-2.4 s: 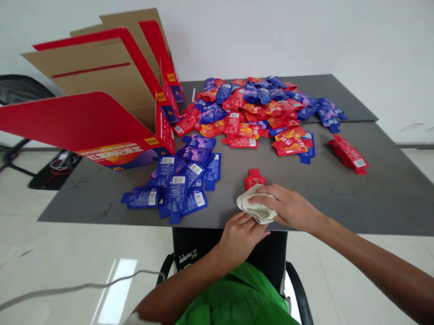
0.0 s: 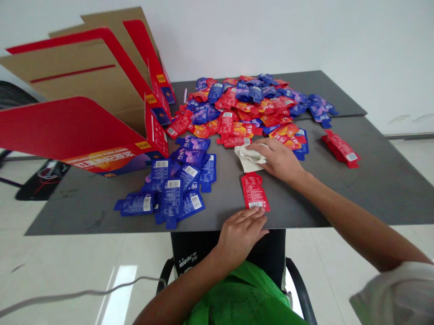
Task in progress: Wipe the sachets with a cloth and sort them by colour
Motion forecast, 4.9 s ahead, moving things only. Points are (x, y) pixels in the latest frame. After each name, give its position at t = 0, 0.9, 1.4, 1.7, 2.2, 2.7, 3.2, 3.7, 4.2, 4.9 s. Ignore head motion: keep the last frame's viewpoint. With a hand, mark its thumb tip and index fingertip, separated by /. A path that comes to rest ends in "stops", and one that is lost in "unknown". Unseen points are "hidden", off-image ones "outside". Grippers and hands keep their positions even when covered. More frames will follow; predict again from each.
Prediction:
white cloth: (250, 157) (305, 172) (317, 189) (323, 199) (318, 197) (252, 198) (252, 200) (259, 182) (262, 161) (262, 165)
red sachet: (254, 192) (257, 192) (256, 196) (258, 188) (261, 189) (259, 175) (258, 174) (256, 199) (257, 190) (257, 191)
left hand: (269, 230)/(266, 219) (257, 189)/(254, 181) (267, 185)/(250, 168) (272, 180)/(268, 169) (259, 224)/(264, 211) (261, 230)/(265, 217) stops
right hand: (257, 160)/(247, 149) (303, 174)/(306, 160) unknown

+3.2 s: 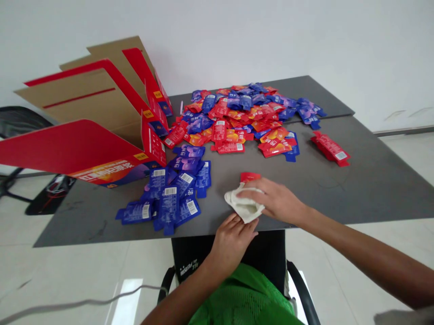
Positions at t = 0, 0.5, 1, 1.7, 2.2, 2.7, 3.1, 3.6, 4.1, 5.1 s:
white cloth: (244, 203) (250, 185) (252, 165) (252, 168) (244, 169) (312, 186) (314, 194) (315, 193) (271, 196) (269, 170)
red sachet: (250, 178) (250, 202) (250, 193) (250, 194) (249, 193) (253, 194) (252, 187) (268, 203) (267, 218) (266, 204)
left hand: (257, 232)/(259, 220) (257, 232)/(259, 220) (257, 231)/(259, 220) (258, 231)/(259, 220) (258, 232)/(259, 220) (255, 184)/(245, 171) (261, 184)/(256, 177) (253, 212)/(271, 210) (266, 244)/(274, 228) (264, 235)/(271, 228)
right hand: (251, 199)/(240, 189) (257, 187)/(246, 175) (257, 169)/(248, 157) (257, 172)/(248, 159) (251, 173)/(243, 164) (311, 185)/(315, 172) (315, 193)/(317, 183) (315, 194)/(318, 183) (279, 199)/(274, 184) (274, 176)/(267, 162)

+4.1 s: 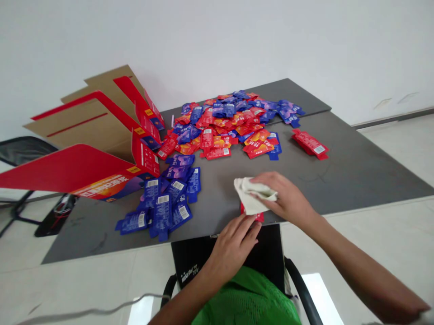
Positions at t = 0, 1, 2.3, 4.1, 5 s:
white cloth: (252, 194) (251, 170) (251, 171) (307, 190) (313, 205)
red sachet: (254, 216) (252, 202) (252, 203) (256, 201) (255, 187)
left hand: (255, 240)/(260, 224) (251, 231)/(258, 224) (251, 230)/(258, 224) (257, 195)/(242, 178) (250, 169)/(246, 176)
right hand: (260, 196)/(254, 182) (257, 175)/(249, 163) (256, 175)/(247, 163) (304, 190)/(311, 179) (311, 202)/(308, 191)

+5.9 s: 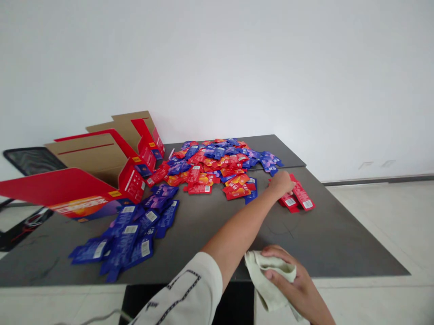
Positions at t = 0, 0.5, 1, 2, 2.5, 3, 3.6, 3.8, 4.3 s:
white cloth: (270, 278) (270, 276) (268, 275) (272, 272) (269, 269) (205, 238) (201, 237) (208, 226) (207, 234)
red sachet: (237, 181) (237, 181) (242, 180) (222, 217) (211, 231) (215, 217) (211, 215) (206, 246) (201, 251)
left hand: (298, 182)/(292, 179) (268, 174)/(265, 177) (243, 186)/(239, 180) (226, 202)/(226, 199) (213, 257)/(212, 228) (201, 284)/(209, 268) stops
right hand: (267, 271)/(261, 256) (267, 271)/(263, 258) (265, 267)/(264, 255) (267, 268)/(267, 254) (264, 262)/(266, 250) (212, 242)/(205, 227) (210, 236)/(201, 224) (216, 228)/(205, 219) (213, 236)/(203, 226)

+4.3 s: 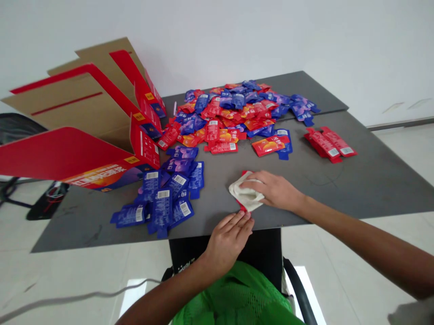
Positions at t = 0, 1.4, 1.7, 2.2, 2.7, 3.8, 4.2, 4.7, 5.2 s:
white cloth: (245, 191) (252, 163) (246, 196) (245, 203) (250, 164) (317, 186) (319, 186) (316, 186) (251, 197)
red sachet: (243, 207) (249, 191) (250, 176) (249, 180) (248, 192) (252, 185) (254, 183) (254, 189) (253, 176)
left hand: (250, 231)/(254, 222) (252, 232)/(254, 222) (251, 231)/(254, 223) (251, 230)/(254, 224) (251, 232)/(254, 223) (264, 197)/(250, 177) (255, 190)/(246, 171) (247, 200)/(246, 182) (257, 232)/(257, 216)
right hand: (252, 193)/(241, 184) (258, 167)/(249, 155) (253, 198)/(241, 189) (254, 202)/(241, 192) (255, 167)/(247, 154) (314, 184)/(321, 171) (316, 182)/(323, 173) (313, 182)/(318, 173) (259, 197)/(249, 184)

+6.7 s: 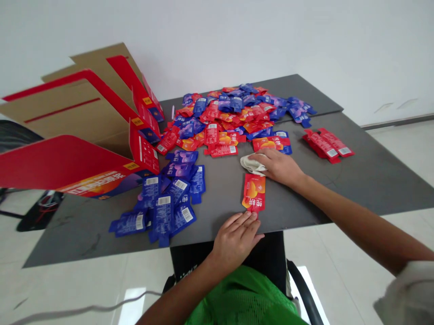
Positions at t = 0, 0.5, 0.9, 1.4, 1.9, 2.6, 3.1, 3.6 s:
white cloth: (252, 165) (251, 184) (253, 205) (279, 163) (329, 192) (324, 197) (316, 200) (317, 200)
red sachet: (254, 192) (255, 204) (256, 182) (257, 195) (260, 188) (272, 174) (354, 124) hidden
left hand: (263, 236)/(262, 223) (262, 236)/(261, 226) (262, 236)/(261, 227) (269, 233)/(263, 222) (273, 201)/(254, 181) (274, 166)/(267, 175) (351, 124)/(351, 132) unknown
right hand: (259, 169)/(250, 159) (258, 188)/(247, 177) (263, 206)/(248, 194) (282, 166)/(279, 150) (326, 190)/(331, 180) (323, 195)/(326, 184) (317, 199)/(317, 189) (317, 201)/(316, 189)

